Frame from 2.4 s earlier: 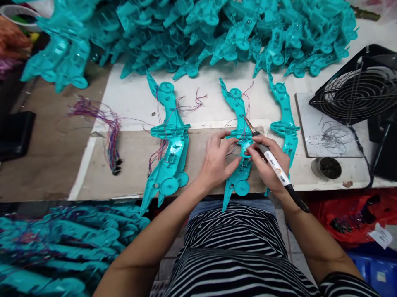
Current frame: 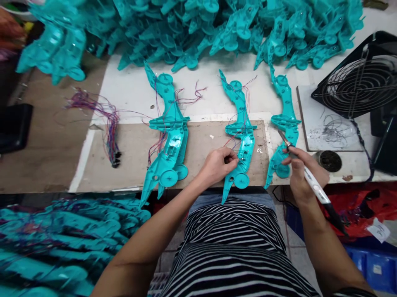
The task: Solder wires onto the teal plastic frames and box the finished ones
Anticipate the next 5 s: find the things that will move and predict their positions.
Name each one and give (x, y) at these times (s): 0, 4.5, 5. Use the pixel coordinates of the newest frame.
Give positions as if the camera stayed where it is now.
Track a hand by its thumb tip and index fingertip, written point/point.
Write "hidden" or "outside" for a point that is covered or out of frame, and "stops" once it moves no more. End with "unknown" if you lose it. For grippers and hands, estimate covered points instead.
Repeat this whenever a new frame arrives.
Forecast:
soldering iron: (308, 175) (277, 153) (275, 154)
teal plastic frame: (241, 130) (214, 123) (214, 123)
right hand: (290, 158)/(288, 148) (262, 140)/(270, 128) (262, 142)/(268, 129)

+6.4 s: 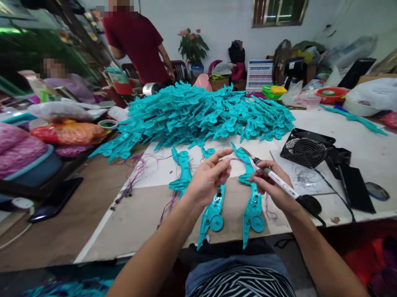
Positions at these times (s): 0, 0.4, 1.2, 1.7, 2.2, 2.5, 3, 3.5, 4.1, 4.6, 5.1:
soldering iron: (276, 178) (268, 159) (268, 193) (295, 216) (297, 232) (297, 234) (296, 234) (296, 229) (262, 197) (274, 202) (298, 222)
red and blue wire lead with black switch: (228, 167) (242, 182) (251, 183) (255, 176) (257, 174) stops
left hand: (233, 159)/(231, 157) (244, 186)/(243, 192) (253, 193)/(250, 196) (252, 195)/(251, 197) (252, 201)/(250, 203) (252, 201)/(250, 203) (251, 201)/(250, 203) (250, 202)/(250, 203) (250, 202)/(250, 201) (253, 195)/(252, 197) (253, 195)/(253, 197)
right hand: (250, 176)/(254, 166) (253, 158)/(251, 151) (250, 188)/(252, 179) (278, 203)/(273, 196) (278, 220)/(271, 213) (277, 221)/(269, 215) (278, 220)/(270, 214) (279, 217)/(272, 211) (249, 190)/(245, 183) (263, 194)/(260, 184) (279, 207)/(274, 206)

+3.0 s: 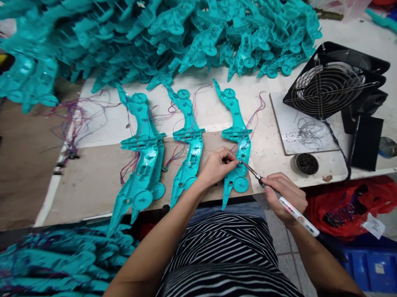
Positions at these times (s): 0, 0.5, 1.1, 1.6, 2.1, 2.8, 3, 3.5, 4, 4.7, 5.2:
soldering iron: (287, 205) (289, 201) (251, 159) (267, 166) (293, 192) (289, 196) (293, 196) (292, 195) (290, 199) (291, 187) (285, 173)
left hand: (238, 162)/(236, 164) (236, 162)/(236, 163) (236, 162)/(236, 161) (241, 154)/(239, 157) (241, 155)/(240, 157) (241, 155)/(241, 158) (241, 155)/(241, 158) (242, 155)/(240, 158) (242, 155)/(241, 159) (241, 155)/(240, 158) (249, 167)/(241, 140)
right hand: (267, 186)/(258, 181) (269, 183)/(262, 178) (235, 150)/(229, 140) (253, 155)/(252, 142) (272, 172)/(265, 171) (270, 178)/(262, 175) (271, 178)/(264, 174) (271, 177)/(264, 174) (269, 180)/(262, 175) (281, 177)/(275, 163) (271, 161)/(275, 151)

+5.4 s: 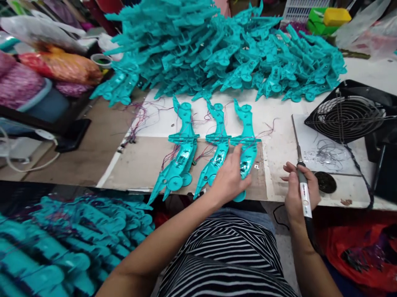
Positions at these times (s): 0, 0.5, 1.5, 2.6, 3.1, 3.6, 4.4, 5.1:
soldering iron: (303, 188) (258, 173) (219, 158) hidden hidden hidden hidden hidden
stacked pair of teal plastic frames: (184, 142) (184, 142) (182, 139) (194, 149) (193, 147) (197, 144) outside (102, 130)
teal plastic frame: (219, 139) (216, 139) (175, 137) (194, 145) (194, 144) (192, 142) outside (83, 124)
teal plastic frame: (246, 141) (220, 135) (190, 131) (189, 140) (188, 141) (205, 137) (28, 118) (122, 129)
bundle of red and blue wires: (135, 124) (135, 124) (135, 124) (135, 124) (135, 124) (135, 124) (135, 126) (184, 131)
red and blue wire lead with black switch: (262, 134) (240, 129) (188, 122) (214, 122) (212, 120) (202, 119) hidden hidden
left hand: (248, 173)/(241, 143) (226, 163)/(212, 144) (182, 153)/(185, 152) (201, 162)/(201, 158) (204, 161)/(204, 158) (206, 164)/(209, 160) outside (83, 142)/(97, 146)
right hand: (291, 172)/(296, 165) (241, 166)/(248, 157) (190, 156)/(204, 145) unknown

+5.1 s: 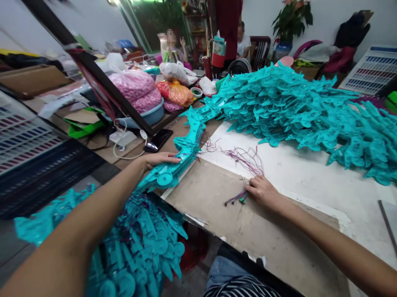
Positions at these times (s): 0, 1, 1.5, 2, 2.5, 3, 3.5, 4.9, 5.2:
teal plastic frame: (187, 147) hidden hidden hidden (201, 158) stops
teal plastic frame: (187, 144) hidden hidden (205, 152) stops
bundle of red and blue wires: (249, 172) (245, 179) stops
teal plastic frame: hidden hidden (285, 78) (331, 83) (314, 216) (297, 206) (291, 203) (275, 194) (275, 194)
teal plastic frame: hidden hidden hidden (340, 85) (341, 230) (320, 232) (322, 225) (312, 215) (307, 218)
teal plastic frame: hidden hidden hidden (343, 86) (350, 231) (328, 243) (331, 233) (343, 226) (345, 230)
teal plastic frame: hidden hidden hidden (342, 89) (352, 228) (370, 237) (371, 232) stops
right hand: (248, 189)/(245, 190) (286, 116)/(289, 111) (291, 78)/(295, 81) (330, 98)/(341, 90) (331, 267)/(350, 242) (368, 268)/(365, 247) (327, 238)/(322, 231) (339, 268)/(335, 249) (328, 246)/(323, 232)

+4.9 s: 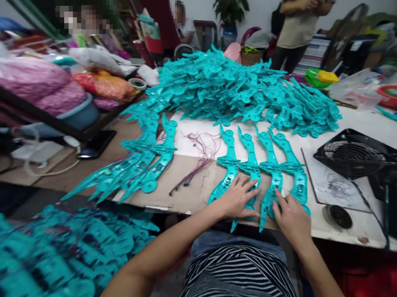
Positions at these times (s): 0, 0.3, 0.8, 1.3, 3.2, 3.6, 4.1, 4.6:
bundle of red and blue wires: (205, 158) (202, 160) (198, 155) (195, 159) (187, 154) stops
red and blue wire lead with black switch: hidden hidden hidden hidden (156, 140) (157, 112) (163, 109) (186, 114)
left hand: (259, 216)/(262, 192) (198, 176)/(194, 170) (185, 174)/(183, 180) (170, 178)/(176, 176) (157, 147)/(152, 148) (150, 111)/(150, 109) (148, 107)/(146, 108) (163, 113)/(170, 117)
right hand: (274, 199)/(273, 189) (263, 186)/(263, 179) (187, 174)/(187, 174) (201, 141)/(202, 141) unknown

